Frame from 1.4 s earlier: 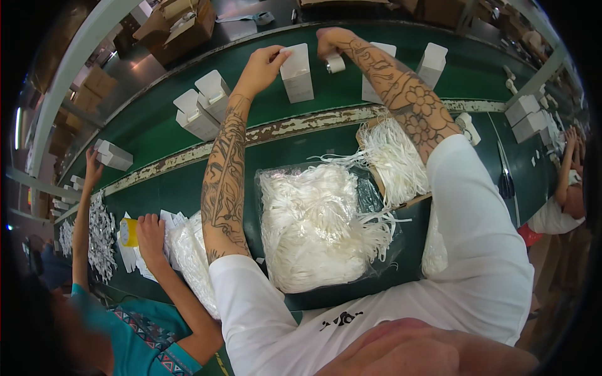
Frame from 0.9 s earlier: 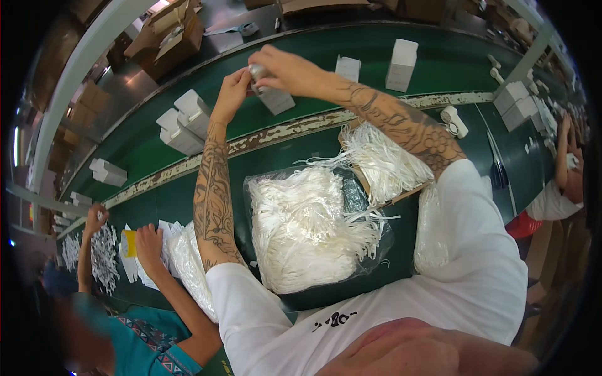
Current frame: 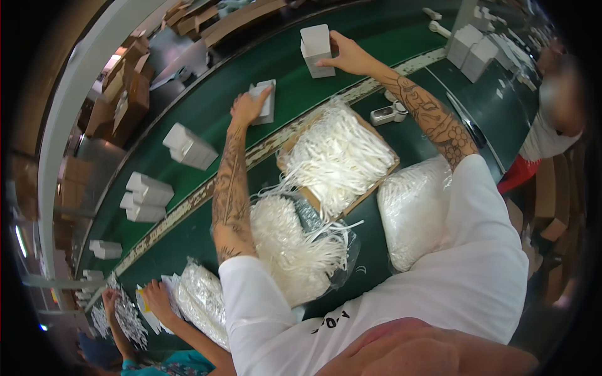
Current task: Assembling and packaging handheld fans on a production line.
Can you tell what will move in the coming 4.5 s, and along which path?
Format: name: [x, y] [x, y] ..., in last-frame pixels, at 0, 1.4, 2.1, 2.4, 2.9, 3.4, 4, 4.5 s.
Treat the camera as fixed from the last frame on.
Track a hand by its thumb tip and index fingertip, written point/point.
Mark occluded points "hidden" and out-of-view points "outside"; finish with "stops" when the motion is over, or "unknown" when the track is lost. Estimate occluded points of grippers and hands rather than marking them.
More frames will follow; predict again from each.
small white carton: [263, 102] [200, 147] stops
small white carton: [318, 53] [284, 91] stops
white handheld fan: [386, 116] [386, 116] [386, 116] [386, 116] [386, 116] [386, 116] [390, 101] [155, 129]
white handheld fan: [395, 100] [395, 100] [395, 100] [395, 100] [395, 100] [395, 100] [413, 102] [285, 77]
white wrist strap: hidden hidden [281, 112] [212, 115] hidden hidden hidden hidden
white wrist strap: hidden hidden [331, 126] [341, 81] hidden hidden hidden hidden
left hand: [265, 88]/[245, 93] [320, 181]/[319, 169] [265, 138]/[268, 133] [203, 121]/[204, 115] [199, 106]/[195, 102] [264, 95]/[263, 90] [382, 109]/[375, 94] [151, 126]/[147, 121]
right hand: [315, 65]/[319, 44] [339, 161]/[336, 142] [340, 139]/[331, 132] [342, 94]/[333, 90] [282, 58]/[281, 51] [373, 65]/[376, 59] [418, 115]/[417, 99] [289, 65]/[288, 52]

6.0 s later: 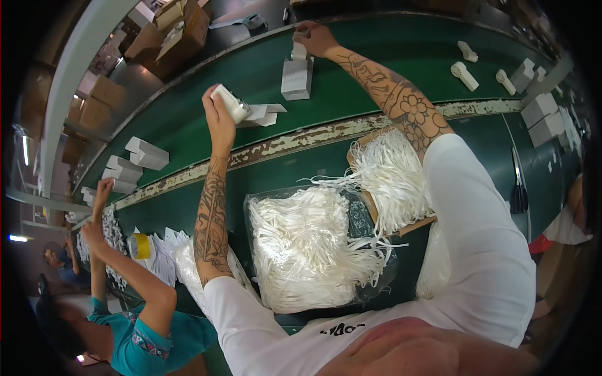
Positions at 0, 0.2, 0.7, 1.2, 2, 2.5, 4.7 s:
small white carton: [262, 115] [262, 115] [262, 115] [295, 68] [255, 77] [236, 90] [265, 149]
small white carton: [297, 78] [287, 88] [350, 48] [355, 61] stops
white handheld fan: [229, 103] [228, 98] [217, 100] [258, 70] [240, 81] hidden hidden
left hand: [218, 90]/[220, 81] [215, 87]/[217, 81] [202, 92]/[202, 84] [237, 72]/[251, 62] [255, 78]/[231, 63] [227, 83]/[224, 76] [378, 206]/[386, 191]
right hand: [293, 36]/[298, 27] [277, 66]/[286, 58] [345, 56]/[337, 37] [298, 104]/[299, 61] [263, 113]/[263, 74] [417, 172]/[419, 134] [443, 140]/[448, 133]

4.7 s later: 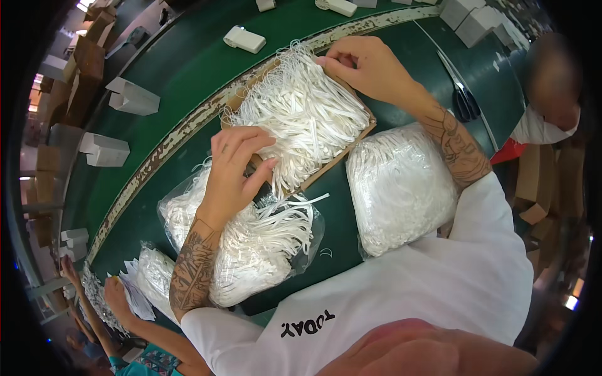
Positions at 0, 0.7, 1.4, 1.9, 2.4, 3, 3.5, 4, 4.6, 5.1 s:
white wrist strap: hidden hidden hidden [319, 79] [320, 69] [322, 58] outside hidden hidden hidden
white wrist strap: hidden hidden [346, 67] [356, 46] [368, 28] [379, 12] outside hidden hidden hidden
white handheld fan: [245, 39] [245, 39] [245, 39] [245, 39] [245, 39] [245, 39] [245, 39] [176, 98] [154, 124] [125, 122]
white handheld fan: [265, 5] [265, 5] [265, 5] [265, 5] [265, 5] [265, 5] [265, 5] [196, 47] [161, 78] [134, 96]
left hand: [273, 164]/[271, 145] [276, 171]/[276, 159] [322, 104]/[309, 66] [309, 102]/[306, 96] [329, 85]/[331, 74] [309, 49]/[307, 42] outside outside [168, 106]/[148, 117] [123, 127]/[127, 116]
right hand: [324, 68]/[331, 58] [327, 72]/[326, 64] [327, 82]/[321, 79] [342, 44]/[327, 47] [331, 66]/[314, 56] [370, 15]/[357, 7] outside outside [155, 69]/[171, 55] [141, 108]/[138, 85]

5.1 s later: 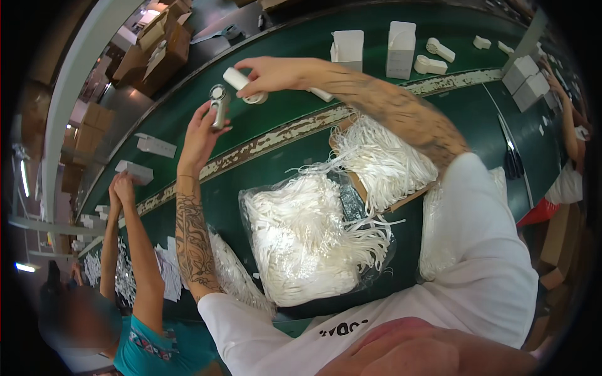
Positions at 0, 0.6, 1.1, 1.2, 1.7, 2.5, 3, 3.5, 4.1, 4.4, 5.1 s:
white handheld fan: [219, 106] [311, 121] [295, 118] [295, 118] [296, 115] [257, 75] [327, 29] hidden hidden hidden hidden
white handheld fan: [245, 86] [426, 87] [301, 51] [299, 54] hidden hidden hidden hidden hidden hidden hidden
white handheld fan: [321, 93] [321, 93] [321, 93] [321, 93] [321, 93] [321, 93] [255, 114] [201, 105] [400, 89] [433, 104] [429, 106]
left hand: [216, 110]/[219, 102] [320, 137]/[319, 115] [303, 132]/[303, 113] [302, 131]/[301, 112] [305, 132]/[299, 106] [262, 76]/[246, 57] [265, 125]/[251, 97] [201, 110]/[196, 86] [396, 118]/[369, 45] [398, 80]/[392, 48] [356, 90]/[340, 63]
right hand: [245, 99]/[240, 76] [417, 91]/[414, 58] [292, 22]/[314, 22] [289, 38]/[309, 24] [289, 69]/[294, 44] [278, 63]/[255, 40] [318, 39]/[324, 23] [304, 74]/[308, 65] [420, 112]/[405, 88] [457, 130]/[445, 100] [457, 126]/[445, 101]

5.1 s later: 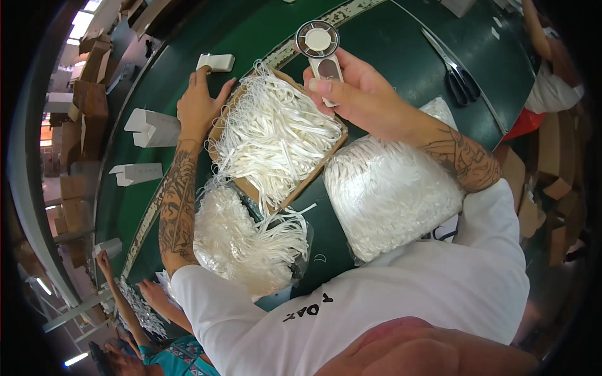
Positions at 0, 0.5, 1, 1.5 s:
white handheld fan: [322, 56] [322, 63] [331, 55] [338, 58]
white handheld fan: [215, 63] [210, 54] [360, 34] [388, 40]
left hand: [233, 81]/[208, 64] [225, 54]/[211, 55] [366, 9]/[355, 25] [364, 56]/[364, 29]
right hand: [313, 89]/[297, 58] [318, 90]/[300, 62] [335, 87]/[310, 73] [336, 82]/[328, 36]

